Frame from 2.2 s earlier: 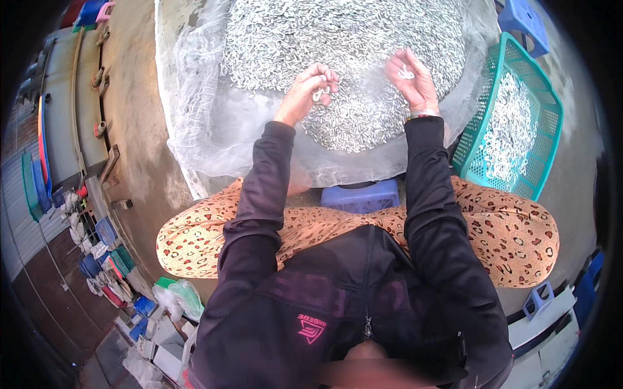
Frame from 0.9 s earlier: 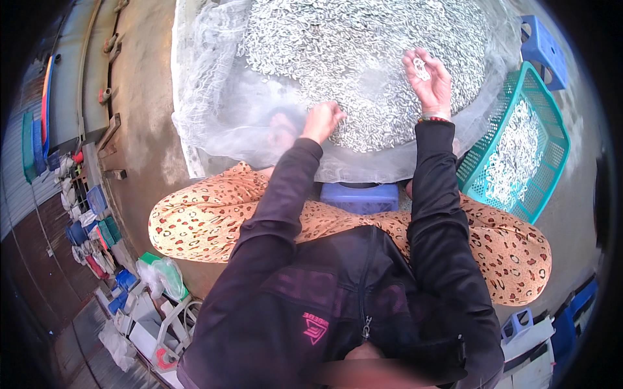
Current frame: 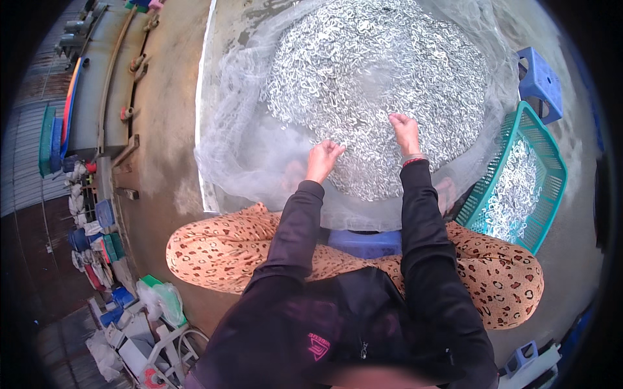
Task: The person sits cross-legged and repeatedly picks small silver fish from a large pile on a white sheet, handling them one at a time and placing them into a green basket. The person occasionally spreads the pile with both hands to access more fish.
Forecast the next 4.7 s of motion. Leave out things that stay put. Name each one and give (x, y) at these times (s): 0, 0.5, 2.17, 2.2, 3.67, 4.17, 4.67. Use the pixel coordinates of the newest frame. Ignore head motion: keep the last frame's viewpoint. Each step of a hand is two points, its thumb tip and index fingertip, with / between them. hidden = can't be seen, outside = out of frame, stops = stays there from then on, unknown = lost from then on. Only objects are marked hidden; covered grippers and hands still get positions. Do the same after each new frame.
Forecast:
handful of small silver fish: hidden hidden hidden hidden (398, 125) (417, 147) (419, 143)
handful of small silver fish: (313, 134) (304, 104) hidden hidden (342, 114) (337, 117) (333, 120)
left hand: (342, 148)/(334, 151) (304, 91)/(306, 92) (387, 131)/(381, 132) (387, 131)/(380, 132) (332, 100)/(336, 103) (359, 141)/(351, 138) (327, 108)/(332, 103)
right hand: (390, 117)/(392, 115) (370, 127)/(373, 126) (392, 127)/(391, 126) (393, 126)/(391, 125) (400, 110)/(396, 101) (415, 133)/(409, 133) (400, 136)/(403, 134)

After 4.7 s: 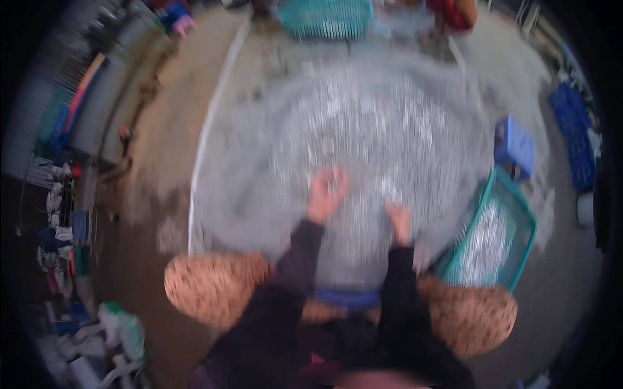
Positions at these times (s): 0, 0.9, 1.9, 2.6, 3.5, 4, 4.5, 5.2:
handful of small silver fish: hidden hidden hidden hidden (391, 205) (431, 196) (421, 202) hidden
left hand: (328, 174)/(333, 171) (357, 187)/(352, 187) (343, 193)/(340, 184) (345, 193)/(350, 179) (358, 179)/(359, 187) (363, 202)/(355, 199) (366, 181)/(364, 184) (357, 170)/(357, 170)
right hand: (386, 205)/(388, 203) (429, 195)/(412, 179) (491, 231)/(508, 254) (364, 206)/(364, 192) (396, 194)/(390, 193) (440, 186)/(426, 180) (429, 189)/(422, 177) (403, 201)/(402, 196)

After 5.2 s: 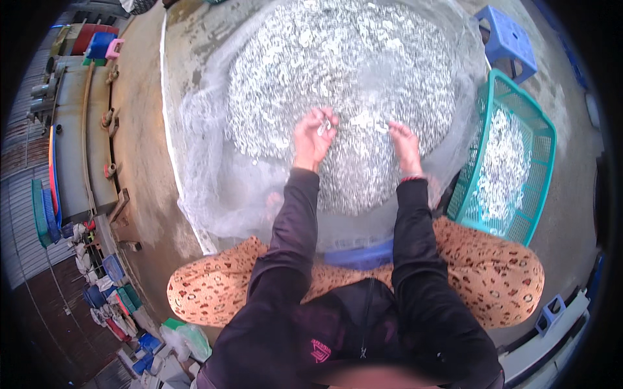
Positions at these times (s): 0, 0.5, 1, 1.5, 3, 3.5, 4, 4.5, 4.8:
handful of small silver fish: hidden hidden (394, 136) (382, 140) hidden hidden hidden (380, 118) (364, 130)
left hand: (318, 119)/(318, 119) (373, 130)/(365, 125) (344, 125)/(348, 119) (347, 121)/(346, 117) (329, 121)/(327, 123) (341, 122)/(336, 121) (324, 122)/(324, 117) (336, 114)/(333, 111) (328, 115)/(323, 113)
right hand: (392, 129)/(390, 124) (384, 128)/(380, 132) (388, 124)/(381, 117) (377, 119)/(370, 118) (348, 128)/(349, 132) (357, 119)/(358, 121) (353, 105)/(350, 106) (359, 103)/(355, 106) (343, 113)/(344, 121)

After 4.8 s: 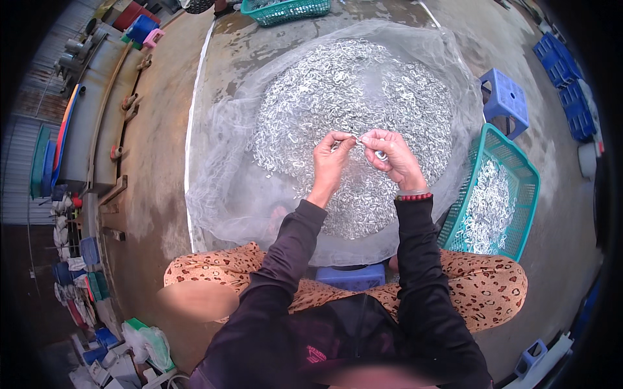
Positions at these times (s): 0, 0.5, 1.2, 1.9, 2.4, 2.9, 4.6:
handful of small silver fish: (381, 155) (386, 152) (438, 155) hidden hidden (400, 167) (407, 159)
left hand: (353, 140)/(349, 137) (359, 143)/(358, 136) (340, 150)/(342, 141) (345, 148)/(343, 151) (347, 134)/(347, 134) (348, 183)/(345, 179) (343, 149)/(347, 150)
right hand: (367, 138)/(366, 145) (375, 138)/(371, 139) (439, 142)/(433, 135) (369, 161)/(373, 160) (370, 175)/(372, 173) (397, 159)/(393, 150) (413, 151)/(402, 137)

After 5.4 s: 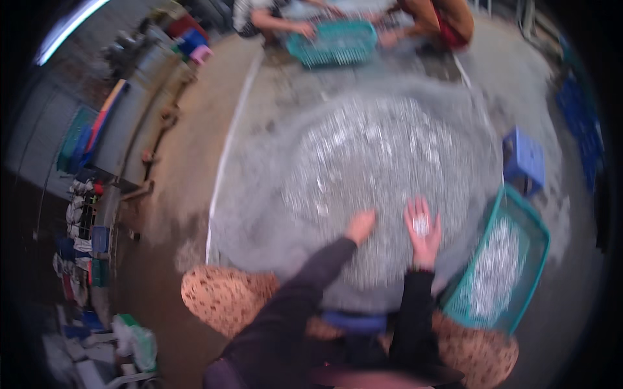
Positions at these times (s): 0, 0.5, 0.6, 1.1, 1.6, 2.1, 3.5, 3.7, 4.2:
handful of small silver fish: (421, 225) (430, 238) (426, 231) hidden hidden hidden hidden hidden hidden
left hand: (372, 220)/(372, 216) (361, 216)/(353, 211) (358, 219)/(354, 211) (366, 212)/(357, 212) (378, 224)/(375, 216) (356, 209)/(353, 207) (327, 224)/(299, 200) (329, 222)/(312, 195) (372, 225)/(372, 209)
right hand: (439, 212)/(422, 198) (441, 220)/(437, 206) (441, 217)/(437, 202) (497, 257)/(514, 255) (420, 225)/(421, 212) (398, 218)/(400, 211) (390, 218)/(408, 191) (364, 216)/(378, 193) (372, 234)/(373, 220)

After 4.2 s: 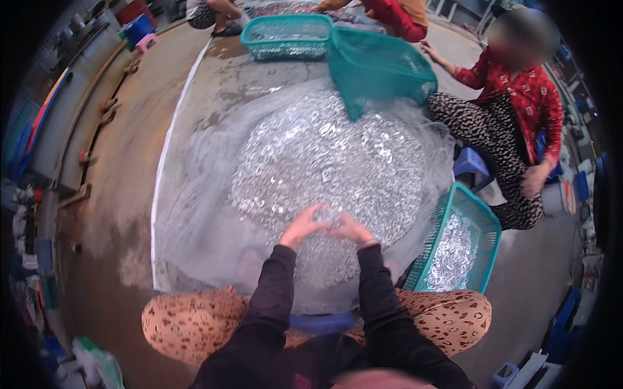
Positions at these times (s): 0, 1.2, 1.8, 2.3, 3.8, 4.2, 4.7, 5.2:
handful of small silver fish: hidden hidden hidden hidden (290, 208) (295, 211) (301, 215) hidden
left hand: (329, 225)/(327, 208) (302, 212)/(304, 209) (303, 234)/(296, 229) (279, 203)/(288, 194) (287, 195)/(290, 200) (312, 224)/(308, 218) (307, 202)/(305, 202) (322, 214)/(315, 214)
right hand: (328, 234)/(327, 218) (338, 238)/(337, 214) (325, 231)/(329, 233) (337, 225)/(332, 216) (367, 208)/(364, 207) (338, 222)/(345, 219) (350, 216)/(345, 218) (350, 218)/(352, 211)

